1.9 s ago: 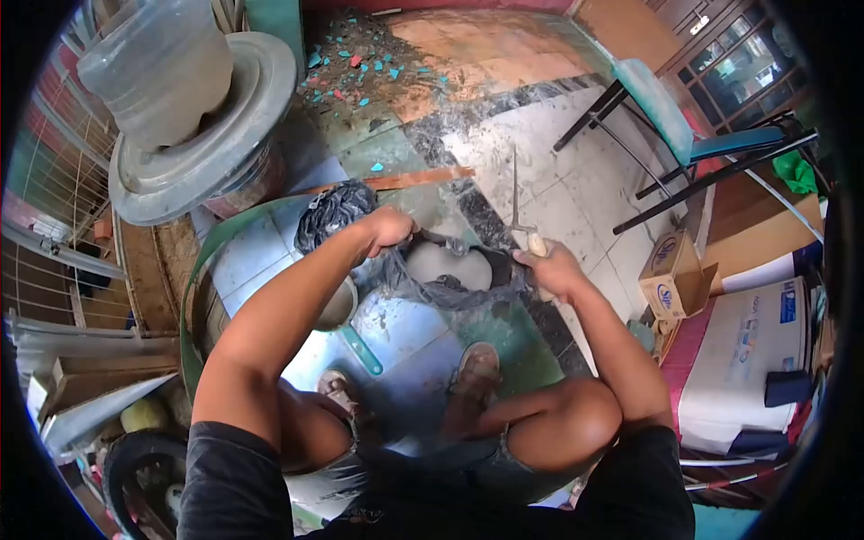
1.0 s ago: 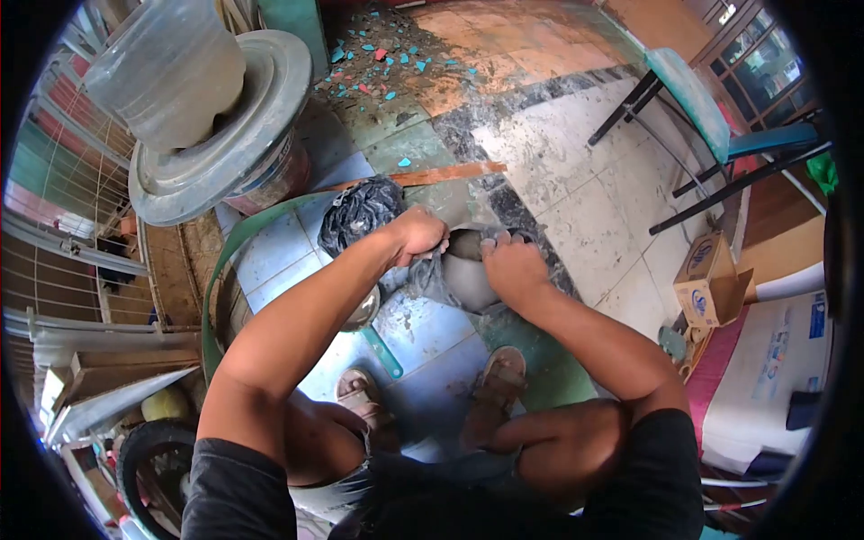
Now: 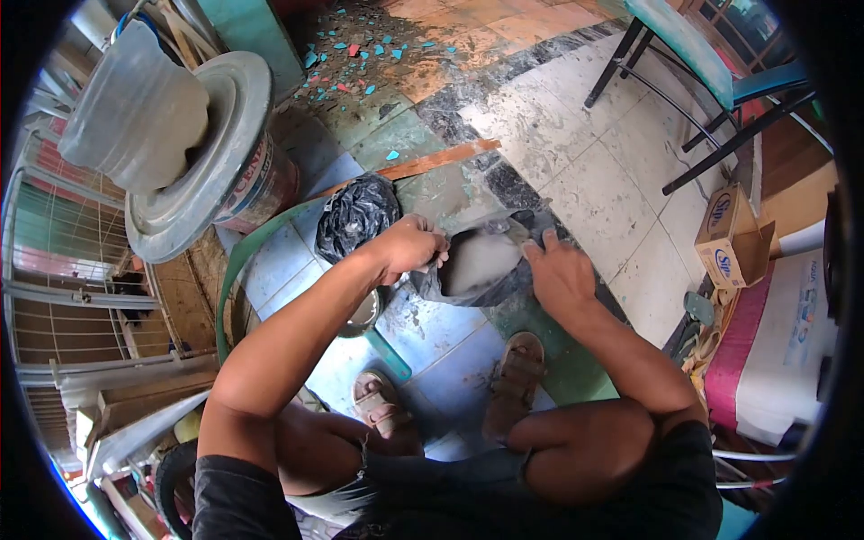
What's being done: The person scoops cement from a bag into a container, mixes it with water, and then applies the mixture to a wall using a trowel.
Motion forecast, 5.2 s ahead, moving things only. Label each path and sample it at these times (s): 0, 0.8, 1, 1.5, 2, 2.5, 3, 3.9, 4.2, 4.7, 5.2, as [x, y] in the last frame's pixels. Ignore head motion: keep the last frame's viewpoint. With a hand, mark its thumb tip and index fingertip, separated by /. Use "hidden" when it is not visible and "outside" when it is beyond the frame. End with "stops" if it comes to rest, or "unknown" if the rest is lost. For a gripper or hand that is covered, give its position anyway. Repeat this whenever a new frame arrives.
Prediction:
open gray-black plastic bag of cement: [481, 262] [479, 254] [474, 255] [472, 245] [467, 254] [460, 255] [466, 252] [465, 245] [457, 244] [460, 238] [452, 236]
metal trowel with wooden handle: [521, 251] [507, 253] [496, 265] [494, 257] [494, 251] [487, 246] [487, 254] [493, 255] [493, 276] [483, 255] [466, 227]
left hand: [447, 244]/[447, 251] [446, 207]/[446, 221] [431, 224]/[429, 223] [471, 299]/[479, 286] [442, 325]/[458, 300] [384, 374]/[370, 371] [454, 297]/[411, 250] [429, 199]/[430, 202] [437, 178]/[438, 177] [434, 212]/[393, 192] [421, 257]/[406, 244]
right hand: [535, 257]/[541, 246] [525, 284]/[529, 264] [514, 293]/[520, 277] [519, 279]/[517, 269] [525, 266]/[520, 259] [508, 275]/[513, 259] [510, 273]/[516, 254] [535, 282]/[537, 273] [518, 325]/[536, 318] [522, 280]/[525, 275] [485, 247]/[489, 248]

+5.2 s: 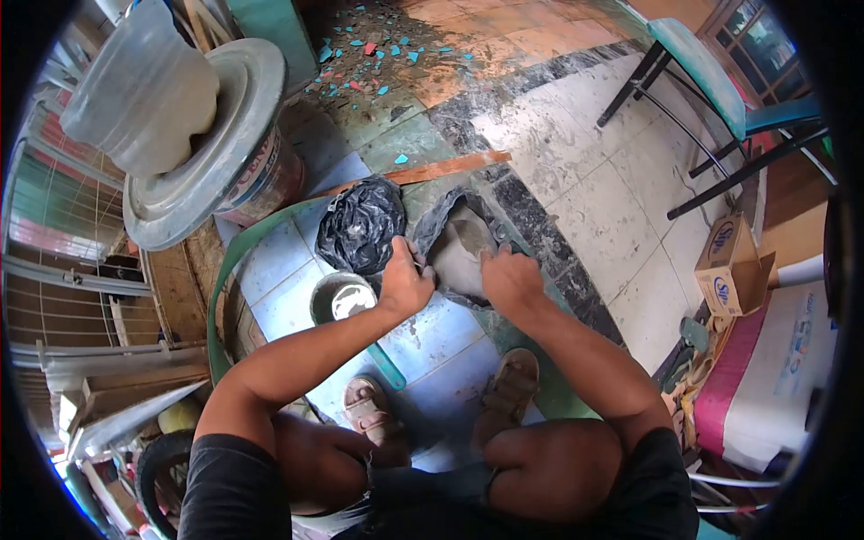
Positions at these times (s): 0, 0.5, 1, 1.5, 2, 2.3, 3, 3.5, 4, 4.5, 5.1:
open gray-black plastic bag of cement: [459, 248] [441, 248] [456, 255] [456, 267] [467, 248] [450, 268] [455, 264] [468, 271] [455, 264] [455, 264] [446, 263]
metal trowel with wooden handle: [474, 240] [448, 222] [476, 265] [470, 286] [476, 278] [470, 293] [472, 286] [474, 294] [481, 280] stops
left hand: [425, 267]/[412, 252] [424, 283]/[426, 255] [419, 286]/[419, 245] [429, 285]/[427, 243] [455, 269]/[454, 229] [413, 290]/[409, 252] [438, 314]/[448, 289] [449, 239]/[447, 229] [406, 227]/[408, 209] [418, 253]/[415, 224] [382, 340]/[391, 349]
right hand: [491, 262]/[495, 263] [456, 239]/[456, 228] [491, 297]/[499, 282] [480, 312]/[486, 294] [488, 295]/[494, 282] [475, 307]/[480, 296] [485, 299]/[490, 287] [488, 310]/[490, 298] [496, 298]/[499, 289] [497, 299]/[499, 289] [509, 310]/[509, 294]

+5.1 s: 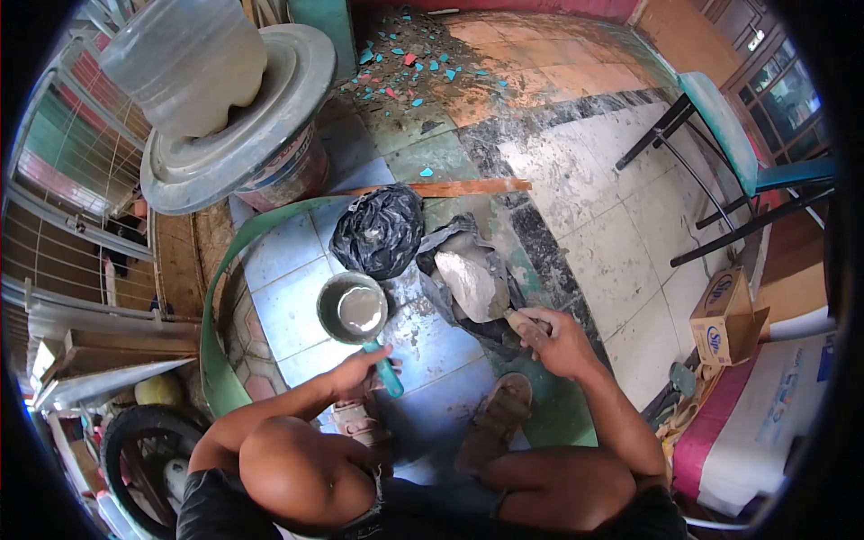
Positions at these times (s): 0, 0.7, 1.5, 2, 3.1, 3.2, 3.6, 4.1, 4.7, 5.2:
metal trowel with wooden handle: [491, 297] [495, 300] [421, 337] [414, 324] [489, 311] [486, 309] [480, 306] [488, 291] [483, 299] [495, 301]
round dipper with teal handle: [352, 308] [382, 313] [397, 342] [384, 329] [383, 318] [383, 318] [385, 317] [382, 321] [372, 327] [372, 327]
left hand: [387, 345]/[394, 356] [386, 356]/[383, 356] [404, 380]/[393, 382] [394, 372]/[388, 364] [385, 366]/[378, 361] [386, 367]/[379, 362] [388, 366]/[380, 363] [384, 369]/[373, 365] [425, 311]/[432, 271] [436, 261]/[463, 240]
right hand: [521, 330]/[522, 316] [538, 338]/[537, 319] [455, 355]/[458, 345] [459, 358]/[454, 332] [493, 327]/[499, 309] [490, 332]/[497, 314] [491, 326]/[494, 318] [507, 311]/[505, 303] [502, 318]/[500, 313] [526, 327]/[519, 320]

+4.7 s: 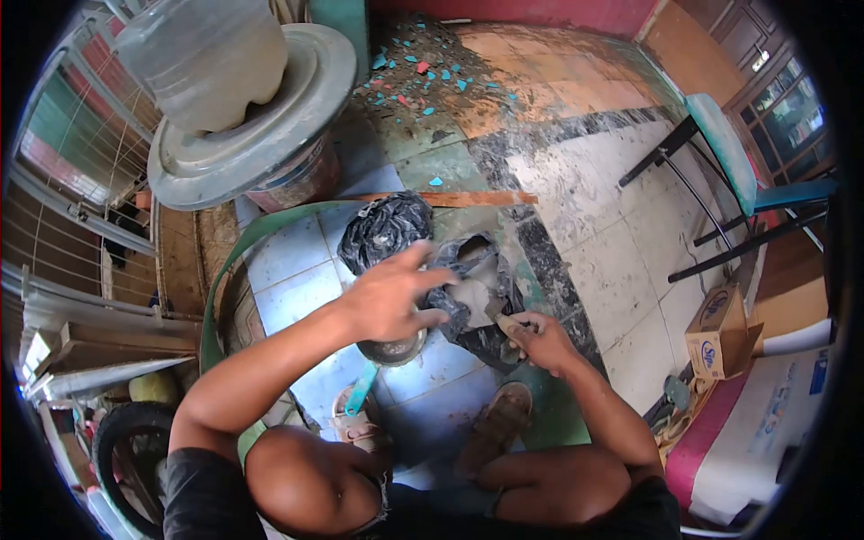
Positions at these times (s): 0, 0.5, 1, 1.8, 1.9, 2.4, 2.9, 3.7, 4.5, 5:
open gray-black plastic bag of cement: [475, 294] [483, 300] [433, 286] [433, 286] [433, 286] [433, 286] [433, 286] [504, 298] [510, 297] [499, 300]
metal trowel with wooden handle: [493, 309] [505, 311] [515, 314] [415, 329] [402, 323] [403, 316] [524, 307] [508, 307] [482, 317] [497, 308]
left hand: [443, 320]/[451, 281] [451, 270]/[478, 252] [400, 261]/[407, 230] [368, 385]/[372, 360] [370, 385]/[372, 359] [365, 386]/[371, 364] [362, 365]/[353, 345] [477, 278]/[462, 258] [481, 255]/[476, 250] [477, 255]/[473, 242]
right hand: [511, 328]/[508, 324] [534, 337]/[527, 330] [560, 352]/[554, 337] [445, 333]/[454, 330] [440, 336]/[441, 334] [446, 347]/[433, 327] [575, 340]/[573, 326] [514, 347]/[522, 324] [496, 340]/[493, 334] [524, 331]/[517, 321]

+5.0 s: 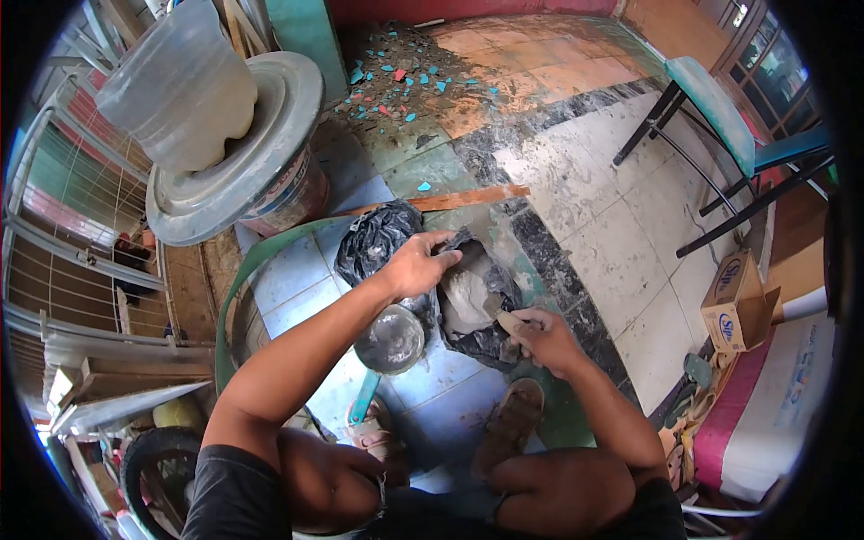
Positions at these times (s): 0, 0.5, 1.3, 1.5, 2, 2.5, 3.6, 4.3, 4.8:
open gray-black plastic bag of cement: [478, 300] [468, 306] [424, 287] [424, 287] [424, 287] [424, 287] [424, 287] [491, 288] [489, 294]
metal trowel with wooden handle: [489, 306] [496, 313] [451, 339] [429, 342] [379, 323] [391, 321] [537, 314] [489, 309] [488, 320]
left hand: [459, 256]/[456, 243] [452, 251]/[447, 233] [368, 396]/[369, 383] [369, 401]/[370, 394] [374, 399]/[370, 395] [371, 402]/[371, 394] [478, 312]/[475, 252] [471, 297]/[467, 283] [451, 266]/[452, 262]
right hand: [518, 327]/[512, 318] [540, 341]/[530, 328] [518, 359]/[507, 345] [482, 345]/[478, 338] [405, 342]/[414, 333] [442, 357]/[435, 334] [578, 353]/[580, 330] [493, 345]/[500, 324] [492, 351]/[500, 331]

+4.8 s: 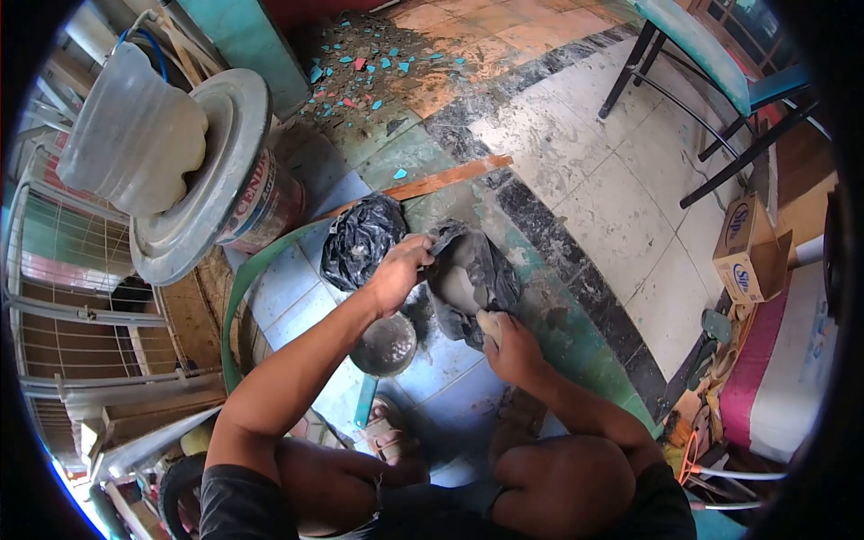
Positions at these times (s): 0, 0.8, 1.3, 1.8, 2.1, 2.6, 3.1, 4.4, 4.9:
open gray-black plastic bag of cement: [471, 283] [459, 287] [458, 291] [444, 278] [444, 278] [444, 278] [444, 278] [474, 292] [476, 291]
metal trowel with wooden handle: [479, 308] [479, 293] [480, 300] [485, 309] [455, 328] [372, 341] [356, 336] [477, 317] [479, 316]
left hand: [427, 260]/[427, 255] [422, 258]/[416, 258] [418, 258]/[416, 250] [383, 255]/[377, 241] [351, 348]/[329, 318] [372, 401]/[379, 392] [370, 401]/[377, 387] [447, 252]/[437, 251] [454, 258]/[442, 247]
right hand: [488, 340]/[494, 317] [513, 326]/[508, 312] [531, 335]/[523, 319] [554, 355]/[546, 332] [529, 361]/[520, 339] [399, 342]/[420, 333] [403, 362]/[385, 339] [492, 357]/[497, 330] [488, 349]/[495, 323]

